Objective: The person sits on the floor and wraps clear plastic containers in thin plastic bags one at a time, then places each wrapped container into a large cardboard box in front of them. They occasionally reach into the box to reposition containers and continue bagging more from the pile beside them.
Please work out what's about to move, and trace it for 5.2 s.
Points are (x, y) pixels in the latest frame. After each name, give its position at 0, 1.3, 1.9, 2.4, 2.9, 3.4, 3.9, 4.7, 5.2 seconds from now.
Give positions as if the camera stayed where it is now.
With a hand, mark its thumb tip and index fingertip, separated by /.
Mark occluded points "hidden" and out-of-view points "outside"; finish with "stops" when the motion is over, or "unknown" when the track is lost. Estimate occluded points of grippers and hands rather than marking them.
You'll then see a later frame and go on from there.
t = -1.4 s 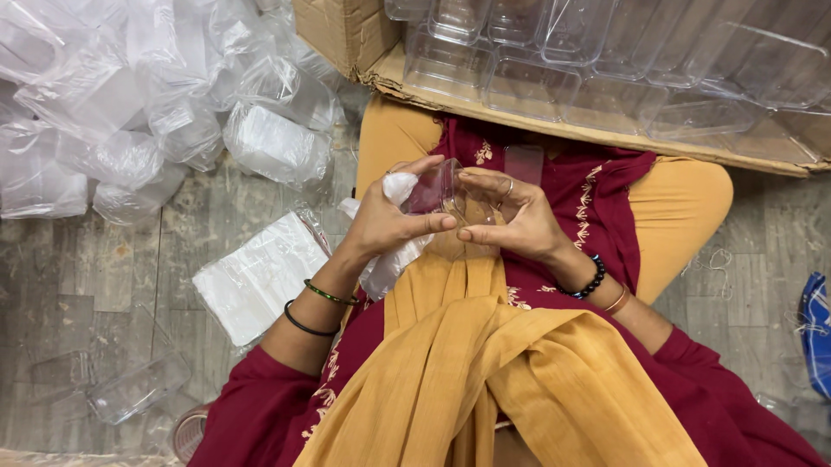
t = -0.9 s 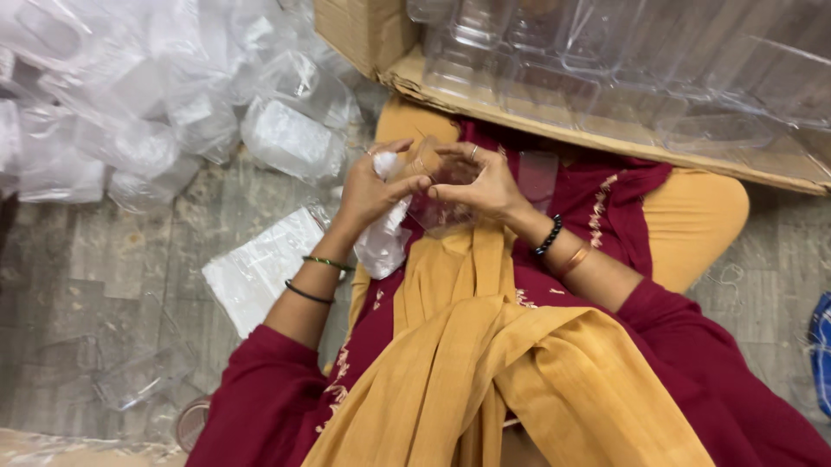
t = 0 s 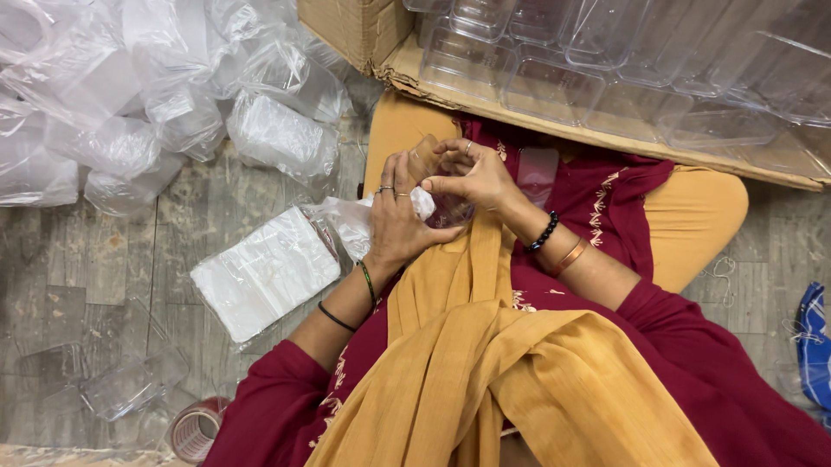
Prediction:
bunch of thin plastic bags: (357, 221) (350, 208) (348, 205) (339, 200) (374, 257) (383, 234) (377, 229) (384, 192) (368, 152)
clear plastic container: (436, 182) (441, 175) (436, 164) (427, 164) (439, 230) (455, 192) (449, 198) (426, 137) (407, 101)
left hand: (459, 228)/(403, 151) (458, 223)/(405, 141) (466, 208)/(402, 126) (450, 211)/(398, 121) (427, 202)/(447, 192) (432, 212)/(414, 146) (442, 225)/(428, 146) (415, 100)/(397, 83) (385, 37)/(397, 48)
right hand: (429, 185)/(435, 151) (429, 166)/(436, 135) (438, 168)/(441, 142) (439, 204)/(446, 158) (473, 247)/(467, 204) (487, 205)/(493, 155) (468, 226)/(466, 168) (434, 128)/(429, 95) (399, 64)/(406, 61)

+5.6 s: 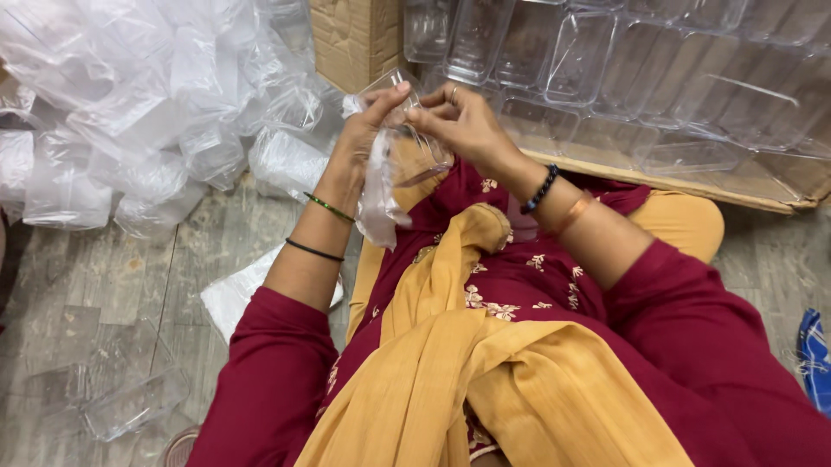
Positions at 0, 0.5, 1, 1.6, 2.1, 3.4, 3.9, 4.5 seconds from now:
bunch of thin plastic bags: (378, 188) (393, 206) (411, 176) (405, 207) (451, 156) (458, 222) (449, 178) (376, 267)
clear plastic container: (409, 130) (444, 122) (476, 233) (517, 139) (501, 125) (501, 125) (490, 132) (445, 231)
left hand: (398, 86)/(400, 89) (389, 108)/(397, 105) (444, 233)/(464, 161) (404, 121)/(406, 136) (447, 100)/(463, 89) (452, 164)/(466, 177) (456, 103)/(466, 102) (411, 216)/(420, 223)
right hand: (418, 119)/(425, 101) (445, 171)/(480, 100) (510, 222)/(469, 193) (504, 157)/(551, 90) (489, 154)/(509, 116) (521, 174)/(515, 177) (518, 115)/(512, 118) (430, 164)/(430, 170)

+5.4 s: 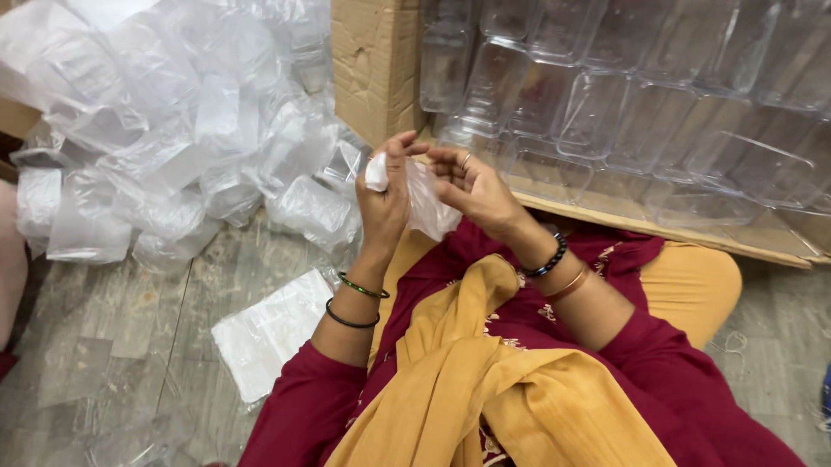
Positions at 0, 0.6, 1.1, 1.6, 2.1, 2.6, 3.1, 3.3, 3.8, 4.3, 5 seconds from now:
bunch of thin plastic bags: (423, 197) (445, 203) (443, 239) (458, 132) (393, 281) (309, 214) (401, 196) (415, 202) (445, 227) (459, 227) (482, 83)
clear plastic container: (491, 88) (491, 88) (491, 88) (481, 81) (402, 229) (317, 144) (296, 218) stops
left hand: (401, 151)/(410, 136) (451, 169)/(440, 169) (427, 175)/(435, 184) (489, 44)/(491, 58) (397, 214)/(413, 219) (290, 140)/(297, 145) (345, 130)/(372, 106) (369, 134)/(392, 117) (460, 159)/(460, 159) (479, 156)/(472, 171) unknown
right hand: (445, 180)/(440, 161) (472, 168)/(467, 165) (492, 161)/(486, 173) (522, 56)/(515, 79) (439, 218)/(448, 236) (425, 175)/(429, 170) (418, 168)/(413, 145) (439, 162)/(438, 155) (502, 159)/(493, 153) (513, 156)/(508, 161) unknown

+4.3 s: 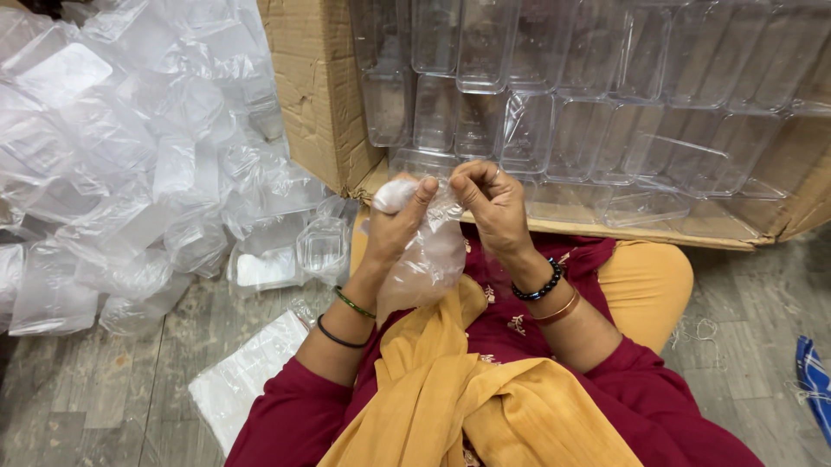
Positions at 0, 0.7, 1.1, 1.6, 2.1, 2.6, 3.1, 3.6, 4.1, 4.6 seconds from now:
bunch of thin plastic bags: (422, 253) (425, 116) (427, 54) (365, 320) (348, 324) (255, 219) (368, 197) (422, 253) (438, 205) (379, 294)
clear plastic container: hidden hidden outside (348, 250) (403, 250) (243, 150) hidden hidden hidden hidden
clear plastic container: hidden hidden hidden (464, 143) (464, 143) (464, 143) (464, 143) (464, 143) (461, 145) (379, 245)

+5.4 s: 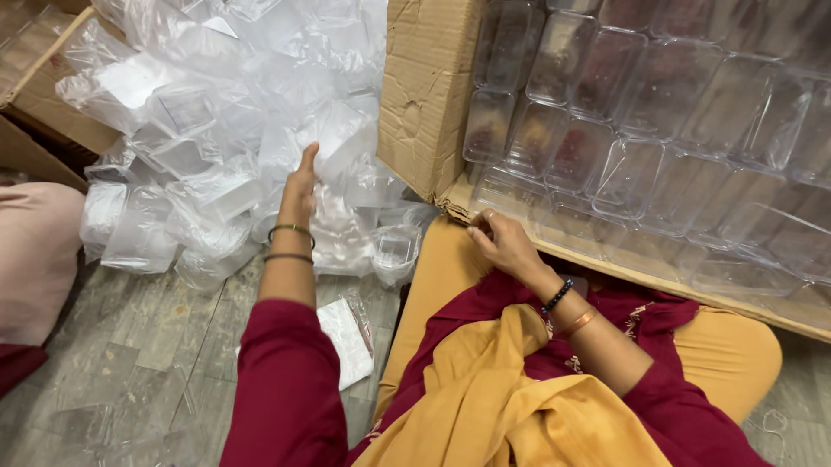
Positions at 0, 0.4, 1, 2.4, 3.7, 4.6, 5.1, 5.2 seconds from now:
bunch of thin plastic bags: (335, 231) (422, 222) (503, 243) (532, 257) (627, 60) (349, 226) (405, 170) (442, 178)
clear plastic container: hidden hidden hidden hidden outside (373, 125) (375, 158) (375, 158)
left hand: (324, 131)/(324, 159) (390, 141)/(414, 132) (519, 192)/(515, 181) (549, 203)/(544, 201) outside (341, 130)/(351, 133) (379, 116)/(396, 111) (405, 129)/(428, 114)
right hand: (471, 229)/(477, 223) (468, 201)/(468, 183) (543, 203)/(542, 194) (576, 215)/(571, 209) unknown

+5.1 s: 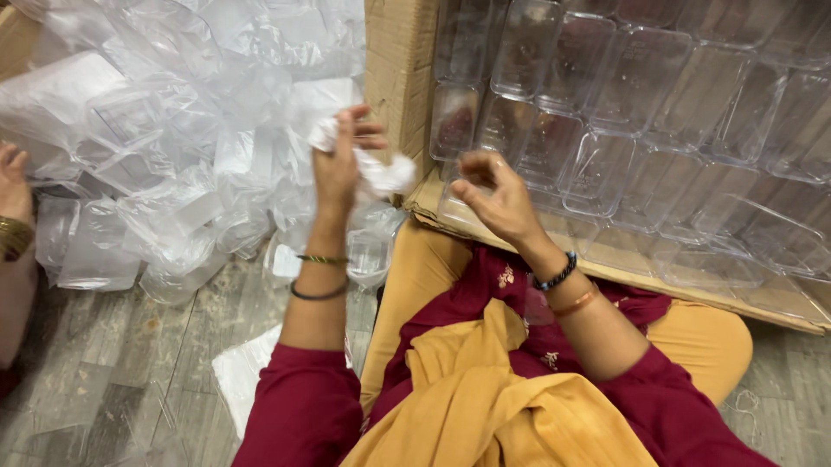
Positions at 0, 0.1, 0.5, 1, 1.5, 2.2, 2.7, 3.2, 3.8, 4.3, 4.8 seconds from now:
bunch of thin plastic bags: (374, 166) (412, 174) (485, 208) (505, 246) (497, 272) (499, 278) (586, 116) (589, 100) (386, 317) (400, 308) (350, 323)
clear plastic container: hidden hidden hidden hidden hidden hidden hidden (646, 13) (390, 261) (384, 232) (367, 248)
left hand: (342, 110)/(361, 103) (366, 126)/(392, 107) (470, 150)/(479, 130) (511, 204)/(500, 192) (502, 215)/(499, 216) (512, 218)/(501, 237) (616, 0)/outside outside (371, 239)/(388, 239) (402, 236)/(403, 226) (334, 238)/(348, 224)
right hand: (461, 186)/(471, 189) (444, 190)/(465, 196) (501, 183)/(502, 169) (538, 200)/(537, 197) (527, 219)/(524, 218) (547, 214)/(536, 222) unknown

